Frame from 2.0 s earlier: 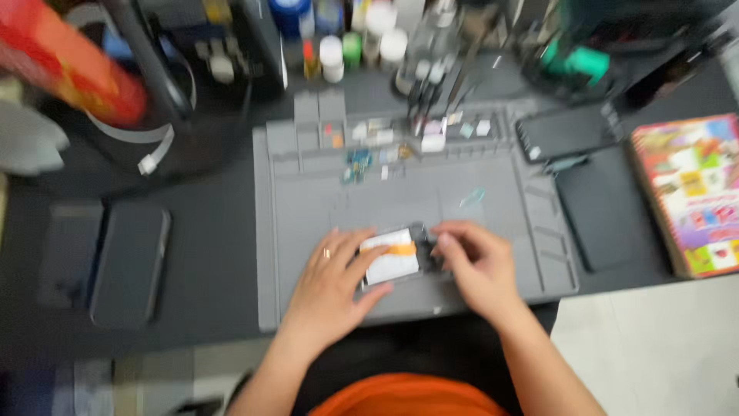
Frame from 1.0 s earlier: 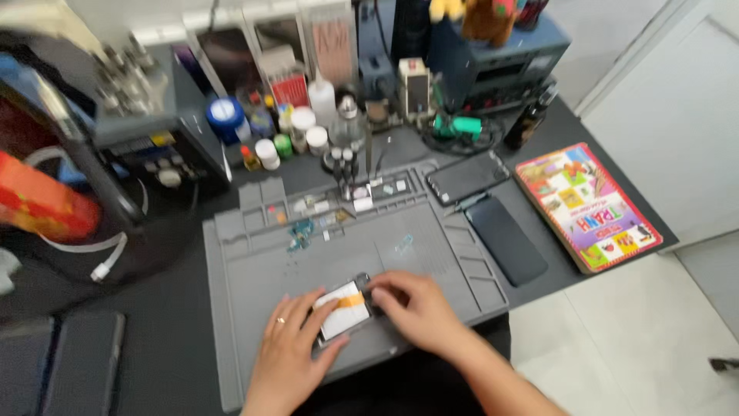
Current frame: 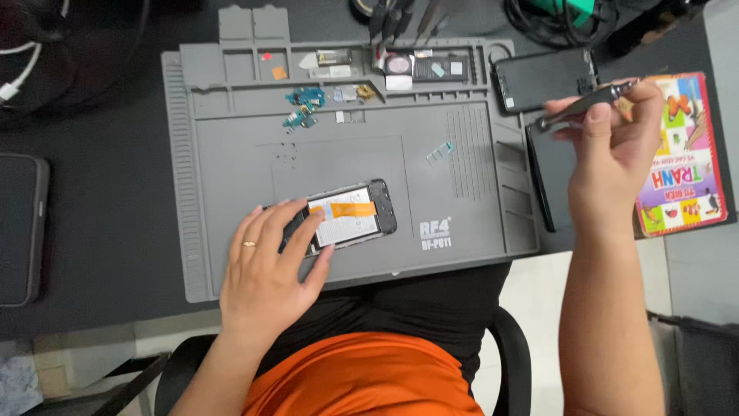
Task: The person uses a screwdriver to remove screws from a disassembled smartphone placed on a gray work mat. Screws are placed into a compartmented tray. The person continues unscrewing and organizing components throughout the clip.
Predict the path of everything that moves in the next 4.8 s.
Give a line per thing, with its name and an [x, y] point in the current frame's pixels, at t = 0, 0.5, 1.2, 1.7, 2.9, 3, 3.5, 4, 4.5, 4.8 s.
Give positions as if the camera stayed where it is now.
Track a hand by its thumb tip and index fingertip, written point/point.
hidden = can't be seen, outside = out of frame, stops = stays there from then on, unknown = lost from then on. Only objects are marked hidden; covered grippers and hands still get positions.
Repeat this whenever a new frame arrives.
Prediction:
gray precision screwdriver: [587, 104] [524, 156] [470, 194] [350, 130] [347, 166] [336, 162] [336, 156] [350, 166] [384, 237] [382, 242]
disassembled smartphone with orange ribbon cable: [337, 216] [338, 219] [335, 218] [327, 220] [319, 222] [318, 223] [317, 223] [321, 221] [316, 219] [316, 218]
left hand: [326, 243]/[319, 215] [326, 243]/[320, 217] [326, 242]/[318, 216] [323, 244]/[315, 211] [315, 237]/[301, 225] [313, 237]/[301, 225] [310, 235]/[296, 225] [308, 235]/[296, 225] [322, 252]/[314, 250] [318, 253]/[314, 255]
right hand: [598, 105]/[617, 97] [536, 169]/[515, 142] [456, 200]/[462, 182] [333, 135]/[333, 131] [336, 174]/[326, 163] [326, 167]/[316, 157] [327, 163]/[320, 155] [339, 173]/[335, 164] [375, 245]/[368, 228] [374, 249]/[366, 234]

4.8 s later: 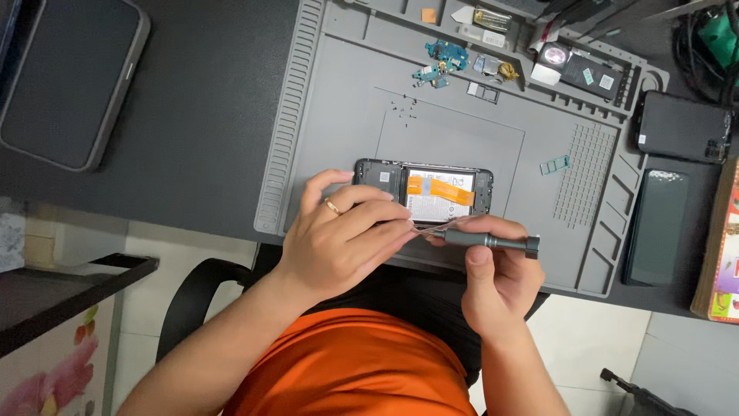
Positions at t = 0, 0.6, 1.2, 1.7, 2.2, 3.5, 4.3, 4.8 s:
gray precision screwdriver: [480, 240] [478, 242] [535, 226] [538, 216] [533, 196] [524, 200] [485, 98] [479, 211]
left hand: [412, 229]/[407, 229] [409, 225]/[403, 232] [430, 234]/[412, 202] [424, 223]/[417, 196] [422, 220]/[416, 198] [410, 217]/[412, 198] [407, 216]/[406, 205] [408, 216]/[407, 213]
right hand: [478, 247]/[465, 226] [474, 247]/[460, 228] [530, 229]/[524, 215] [529, 214]/[527, 206] [516, 209]/[536, 170] [506, 205]/[524, 198] [456, 102]/[454, 101] [456, 221]/[454, 206]

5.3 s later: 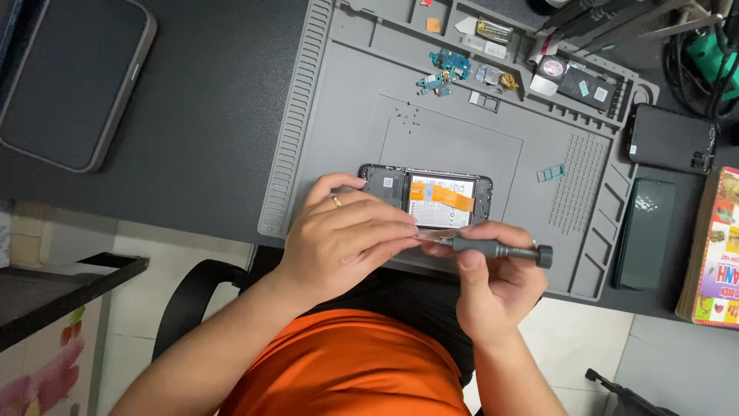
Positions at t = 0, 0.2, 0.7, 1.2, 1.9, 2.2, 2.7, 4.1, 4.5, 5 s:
gray precision screwdriver: [490, 247] [486, 252] [485, 257] [481, 255] [566, 233] [548, 237] [551, 239] [491, 79] [486, 95] [585, 87]
left hand: [417, 235]/[412, 231] [418, 239]/[411, 239] [418, 252]/[404, 244] [420, 248]/[405, 244] [427, 234]/[418, 191] [425, 227]/[418, 193] [438, 234]/[433, 208] [414, 97]/[415, 102] [439, 69]/[439, 72] [494, 117]/[495, 94]
right hand: [470, 254]/[468, 238] [466, 258]/[465, 242] [463, 264]/[465, 248] [458, 256]/[460, 246] [558, 232]/[548, 224] [540, 232]/[533, 226] [548, 238]/[533, 230] [470, 83]/[461, 82] [464, 101]/[462, 87] [585, 84]/[548, 87]

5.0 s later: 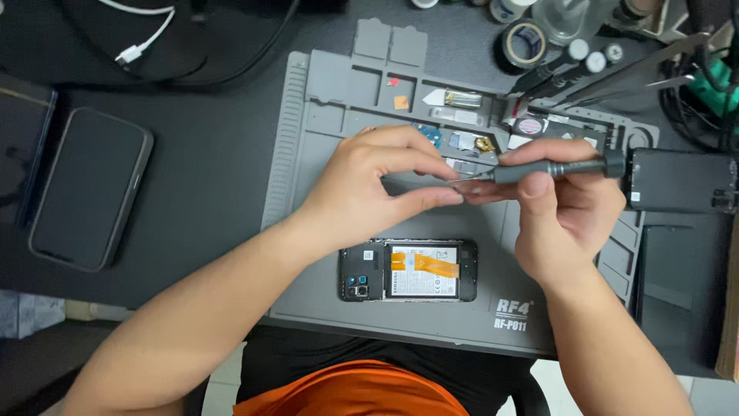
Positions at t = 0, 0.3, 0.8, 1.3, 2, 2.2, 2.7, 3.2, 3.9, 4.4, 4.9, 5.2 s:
gray precision screwdriver: [540, 171] [533, 180] [466, 239] [391, 255] [384, 257] [383, 261] [389, 253] [383, 259] [361, 265] [345, 268] [397, 236] [432, 215]
left hand: [457, 199]/[455, 177] [449, 192]/[453, 186] [408, 145]/[415, 138] [401, 128]/[408, 130] [416, 137]/[415, 140] [414, 134]/[414, 137] [399, 119]/[401, 119] [403, 122]/[394, 136] [377, 110]/[378, 114] [320, 97]/[327, 116] [318, 112]/[322, 133] [354, 108]/[346, 133]
right hand: [533, 176]/[509, 165] [523, 188]/[509, 172] [445, 251]/[440, 231] [375, 265]/[376, 247] [368, 267]/[367, 251] [365, 271]/[365, 252] [372, 260]/[375, 245] [366, 268]/[369, 250] [332, 287]/[375, 269] [350, 276]/[369, 267] [352, 273]/[405, 270] [346, 295]/[365, 266]

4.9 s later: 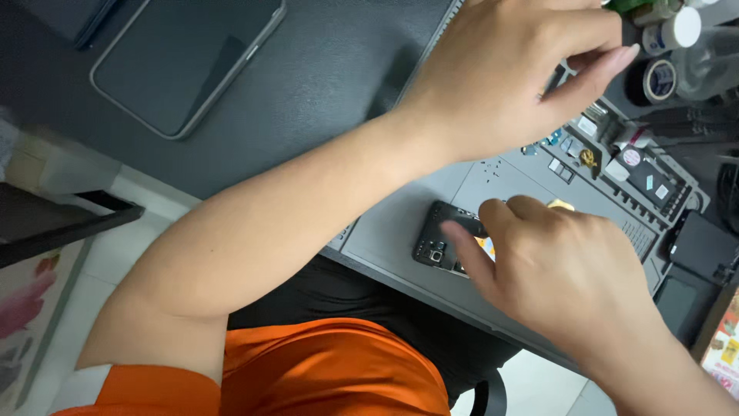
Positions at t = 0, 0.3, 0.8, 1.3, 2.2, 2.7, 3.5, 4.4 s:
gray precision screwdriver: [518, 210] [562, 201] [641, 185] [583, 163] [665, 181] [666, 182] [659, 182] [522, 208]
left hand: [622, 49]/[573, 76] [644, 62]/[590, 86] [618, 67]/[584, 87] [600, 77]/[576, 93] [578, 177]/[573, 159] [571, 168]/[562, 167] [556, 167]/[546, 160] [603, 110]/[570, 113]
right hand: [451, 230]/[510, 245] [437, 251]/[467, 228] [606, 168]/[619, 162] [558, 157]/[557, 159] [666, 177]/[634, 166] [663, 179]/[637, 168] [649, 181]/[631, 168] [504, 205]/[502, 201]

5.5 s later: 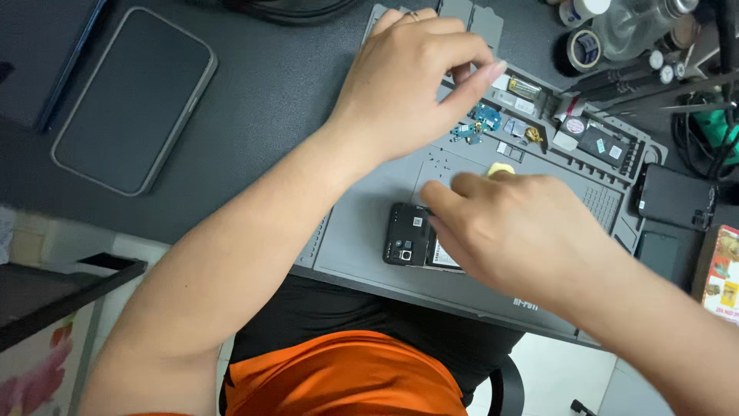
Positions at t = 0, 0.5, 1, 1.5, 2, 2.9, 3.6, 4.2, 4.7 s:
gray precision screwdriver: hidden hidden [571, 151] [517, 158] [545, 168] [460, 204] [463, 201] [602, 173] [607, 176]
left hand: [497, 69]/[475, 82] [501, 83]/[480, 98] [504, 83]/[483, 98] [502, 85]/[485, 98] [499, 90]/[488, 99] [499, 86]/[487, 97] [471, 125]/[457, 134] [521, 176]/[512, 160] [528, 170]/[518, 165]
right hand: [441, 217]/[457, 210] [429, 220]/[488, 223] [554, 144]/[545, 144] [493, 161]/[494, 157] [528, 171]/[518, 160] [439, 213]/[441, 199] [443, 210]/[442, 198] [596, 177]/[581, 159] [600, 180]/[587, 160]

